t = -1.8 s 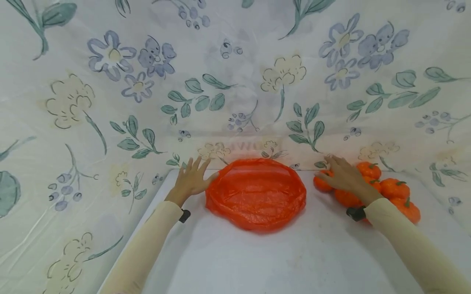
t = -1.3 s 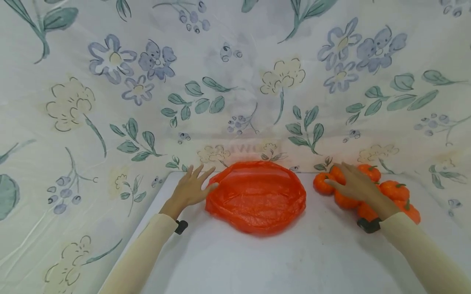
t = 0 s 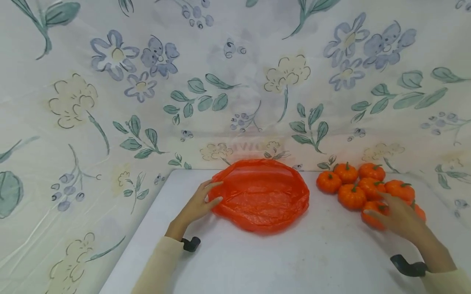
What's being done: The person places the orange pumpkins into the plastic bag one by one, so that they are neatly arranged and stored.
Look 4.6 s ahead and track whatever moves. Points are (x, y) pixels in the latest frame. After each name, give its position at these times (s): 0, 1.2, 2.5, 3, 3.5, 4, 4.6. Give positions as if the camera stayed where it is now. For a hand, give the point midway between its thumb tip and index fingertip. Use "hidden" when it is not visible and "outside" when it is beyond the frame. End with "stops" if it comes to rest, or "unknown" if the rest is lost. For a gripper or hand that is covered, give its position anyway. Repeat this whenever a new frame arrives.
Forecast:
small orange pumpkin: (376, 214) (377, 212) (377, 210) (361, 205) (342, 197) (313, 185) (276, 176)
right hand: (356, 201) (359, 207) (359, 205) (347, 201) (326, 194) (299, 183) (261, 174)

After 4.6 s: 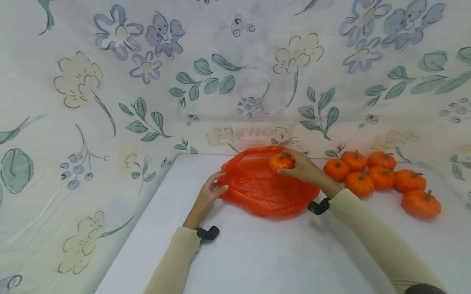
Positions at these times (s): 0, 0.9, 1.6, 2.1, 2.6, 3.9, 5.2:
small orange pumpkin: (282, 163) (255, 165) (248, 166) stops
right hand: (267, 162) (241, 163) (235, 164) (236, 164) (252, 160) (326, 159) (344, 182)

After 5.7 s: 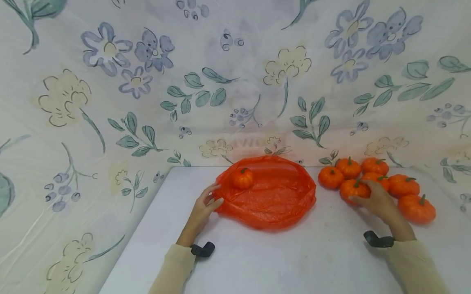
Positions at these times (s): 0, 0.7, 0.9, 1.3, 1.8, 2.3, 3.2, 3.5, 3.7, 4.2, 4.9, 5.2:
small orange pumpkin: (355, 191) (358, 188) (355, 187) (337, 178) (302, 171) (277, 169) (263, 172) stops
right hand: (341, 189) (343, 185) (340, 184) (322, 178) (290, 171) (263, 170) (249, 170) (248, 170) (247, 171) (249, 170) (249, 171) (254, 173)

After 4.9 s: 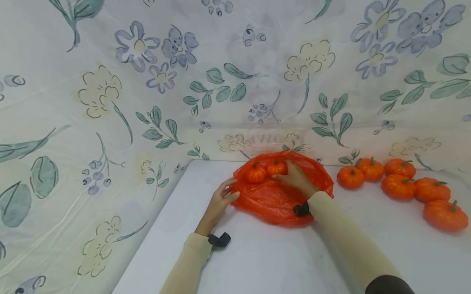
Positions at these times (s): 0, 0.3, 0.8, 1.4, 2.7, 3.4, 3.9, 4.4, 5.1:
small orange pumpkin: (445, 216) (445, 216) (445, 216) (445, 216) (446, 215) (452, 211) (457, 208) (424, 189) (367, 173)
right hand: (266, 167) (271, 169) (291, 167) (368, 177) (437, 211) unknown

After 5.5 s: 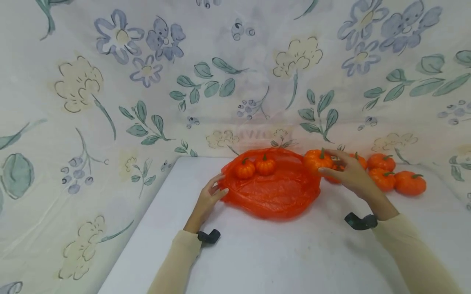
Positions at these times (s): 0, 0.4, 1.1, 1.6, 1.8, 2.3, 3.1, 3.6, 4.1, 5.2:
small orange pumpkin: (319, 162) (290, 161) (255, 168) (248, 175) (245, 178) (242, 181) stops
right hand: (307, 159) (278, 160) (242, 165) (234, 173) (231, 176) (228, 179) (229, 178) (242, 172) (279, 166) (404, 156)

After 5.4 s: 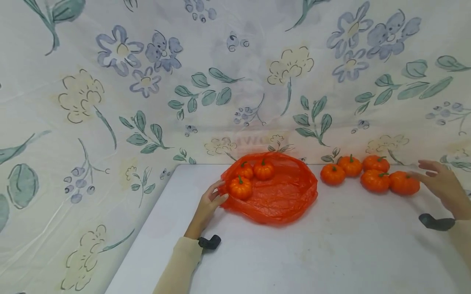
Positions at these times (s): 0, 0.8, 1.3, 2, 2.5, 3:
right hand: (402, 165) (397, 180) (396, 180) (395, 180) (403, 179) unknown

